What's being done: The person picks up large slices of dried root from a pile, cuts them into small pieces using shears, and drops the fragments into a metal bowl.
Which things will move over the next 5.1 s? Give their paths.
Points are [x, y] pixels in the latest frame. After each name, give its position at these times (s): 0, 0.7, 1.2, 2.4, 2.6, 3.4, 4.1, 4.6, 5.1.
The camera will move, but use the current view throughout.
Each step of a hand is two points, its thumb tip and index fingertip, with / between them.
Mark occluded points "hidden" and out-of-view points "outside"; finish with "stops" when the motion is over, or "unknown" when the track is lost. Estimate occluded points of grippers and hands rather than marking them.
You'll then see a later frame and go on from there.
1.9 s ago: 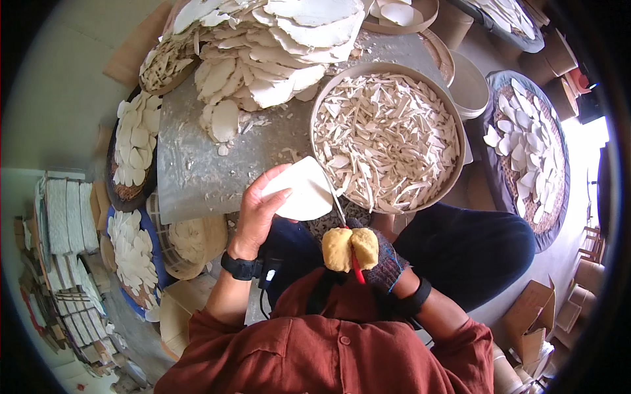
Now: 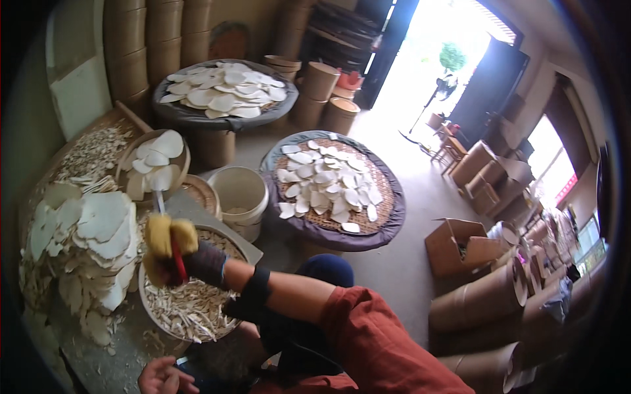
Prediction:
shears with yellow padded red handles: [170, 239] [244, 370] [235, 371] [235, 365] [235, 350] [227, 360] [220, 362] [218, 364] [213, 367]
ragged brown-edged root slice: hidden hidden hidden hidden hidden hidden [83, 306] [65, 320] [109, 328]
right hand: [155, 253]/[148, 244] [260, 375]/[246, 364] [251, 385]/[233, 371] [249, 390]/[228, 378] [238, 367]/[224, 358] [224, 377]/[214, 372] [215, 383]/[205, 376] [214, 385]/[203, 378] [217, 391]/[205, 384]

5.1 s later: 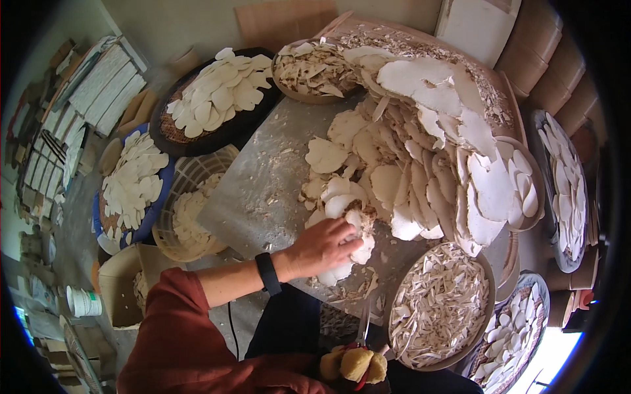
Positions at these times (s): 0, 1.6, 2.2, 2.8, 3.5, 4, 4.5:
shears with yellow padded red handles: [357, 355] [355, 351] [350, 346] [348, 341] [350, 346] [352, 349] [333, 363]
ragged brown-edged root slice: [359, 225] [376, 312] [354, 303] [360, 299] [361, 303] [362, 307] [218, 239]
left hand: [349, 248]/[355, 239] [363, 318]/[365, 297] [355, 302]/[355, 290] [360, 303]/[361, 287] [360, 305]/[365, 288] [364, 307]/[368, 294] [220, 238]/[221, 225]
right hand: [327, 362]/[329, 345] [348, 358]/[349, 345] [342, 356]/[344, 338] [331, 353]/[336, 337] [332, 358]/[337, 342] [348, 357]/[347, 340] [322, 376]/[331, 354]

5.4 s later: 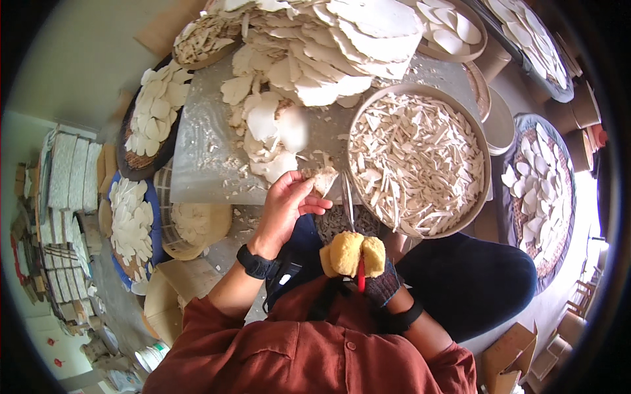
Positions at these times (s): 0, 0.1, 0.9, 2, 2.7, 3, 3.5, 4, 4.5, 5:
shears with yellow padded red handles: [353, 244] [355, 242] [355, 246] [353, 247] [340, 262] [345, 258] [366, 258] [348, 280] [345, 275] [352, 263]
small brownish root fragment: [323, 180] [337, 192] [332, 178] [325, 192] hidden hidden hidden hidden hidden hidden
tiny white root chip: hidden hidden hidden hidden [242, 164] [261, 174] [365, 176] hidden hidden hidden
rounded white root slice: [261, 118] [261, 118] [261, 118] [261, 118] [261, 118] [261, 118] [261, 118] [261, 118] [266, 109] [257, 139]
left hand: [311, 181]/[314, 179] [325, 193]/[326, 184] [323, 183]/[320, 173] [324, 189]/[324, 185] [246, 167]/[244, 165] [259, 175]/[259, 173] [351, 177]/[357, 165] [301, 220]/[292, 199] [280, 127]/[265, 120] [255, 153]/[249, 132]
right hand: [341, 270]/[334, 248] [345, 257]/[338, 240] [347, 260]/[342, 244] [341, 266]/[344, 250] [333, 281]/[331, 258] [338, 276]/[336, 260] [350, 256]/[345, 245] [330, 281]/[332, 271] [332, 286]/[328, 264] [341, 264]/[336, 251]

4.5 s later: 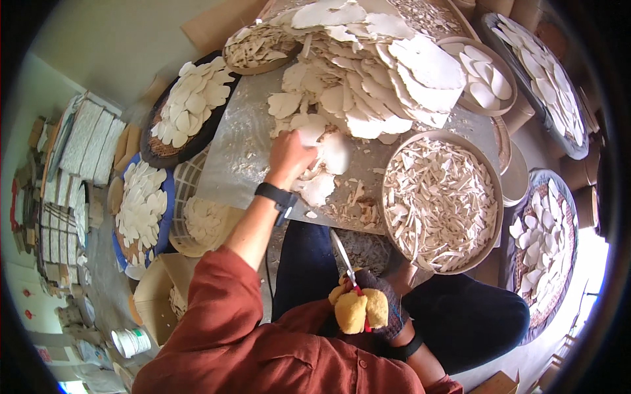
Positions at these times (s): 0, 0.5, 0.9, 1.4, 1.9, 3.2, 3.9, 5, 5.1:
shears with yellow padded red handles: [358, 297] [367, 287] [367, 279] [378, 270] [372, 271] [381, 275] [389, 282] [399, 292] [401, 290]
rounded white root slice: [309, 130] [295, 156] [313, 182] [367, 227] [362, 217] [366, 232] [386, 216] [390, 208] [386, 199]
left hand: [318, 150]/[305, 140] [290, 169]/[287, 148] [303, 188]/[311, 178] [362, 236]/[353, 216] [355, 220]/[353, 199] [365, 227]/[375, 214] [383, 213]/[381, 187] [379, 211]/[390, 205] [378, 213]/[386, 200]
right hand: [344, 307]/[343, 286] [357, 287]/[353, 274] [368, 278]/[360, 270] [367, 278]/[366, 261] [358, 288]/[361, 271] [365, 288]/[366, 272] [373, 296]/[382, 272] [390, 299]/[386, 283] [392, 297]/[388, 282]

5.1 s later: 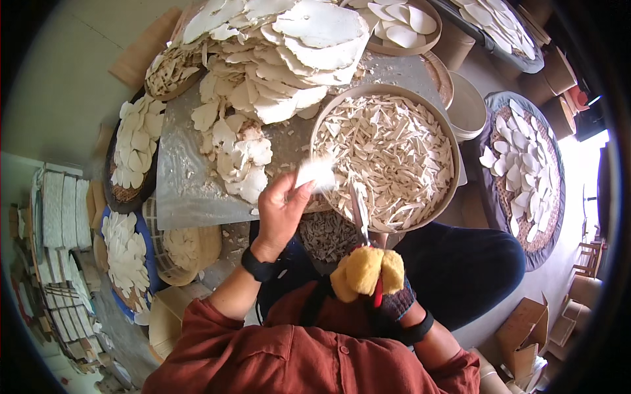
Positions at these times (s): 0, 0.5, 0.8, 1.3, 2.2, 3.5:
shears with yellow padded red handles: [368, 259] [365, 254] [361, 256] [364, 254] [356, 299] [299, 251]
rounded white root slice: [315, 173] [336, 211] [329, 203] [334, 198] hidden hidden
left hand: [313, 190]/[316, 175] [335, 212]/[328, 187] [323, 199]/[320, 180] [328, 197]/[326, 176] [341, 196]/[350, 189] [237, 222]/[233, 208]
right hand: [361, 268]/[352, 255] [351, 270]/[348, 255] [349, 273]/[348, 253] [351, 271]/[350, 251] [345, 305]/[335, 288] [300, 264]/[288, 254]

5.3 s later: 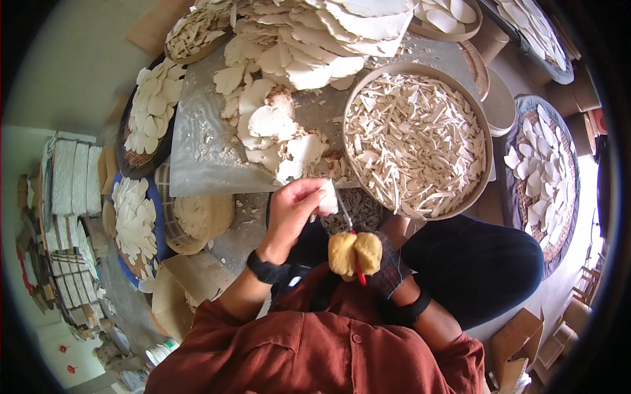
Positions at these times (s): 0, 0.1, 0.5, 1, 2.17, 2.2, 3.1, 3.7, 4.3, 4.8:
shears with yellow padded red handles: [354, 243] [345, 251] [341, 258] [346, 237] [346, 233] [346, 231] [387, 237] [372, 251] [365, 258] [372, 229]
long jagged white root slice: [303, 155] [303, 155] [303, 155] [318, 157] [340, 164] [340, 164] [340, 164] [340, 164] [339, 171] [348, 179]
small white root piece: [326, 198] [281, 203] hidden hidden hidden hidden hidden hidden hidden hidden
small white root piece: hidden hidden hidden hidden [318, 175] [317, 175] [381, 171] [171, 197] hidden hidden
left hand: [322, 191]/[325, 184] [272, 197]/[278, 190] [264, 176]/[260, 170] [290, 176]/[288, 164] [311, 175]/[310, 162] [312, 176]/[311, 163] [377, 175]/[376, 152] [175, 198]/[166, 180] [328, 168]/[317, 150] [337, 186]/[329, 163]
right hand: [344, 255]/[334, 244] [341, 269]/[343, 246] [336, 278]/[335, 250] [336, 253]/[334, 232] [338, 243]/[332, 227] [340, 243]/[333, 228] [377, 250]/[375, 227] [364, 269]/[364, 243] [355, 269]/[352, 249] [364, 244]/[360, 224]

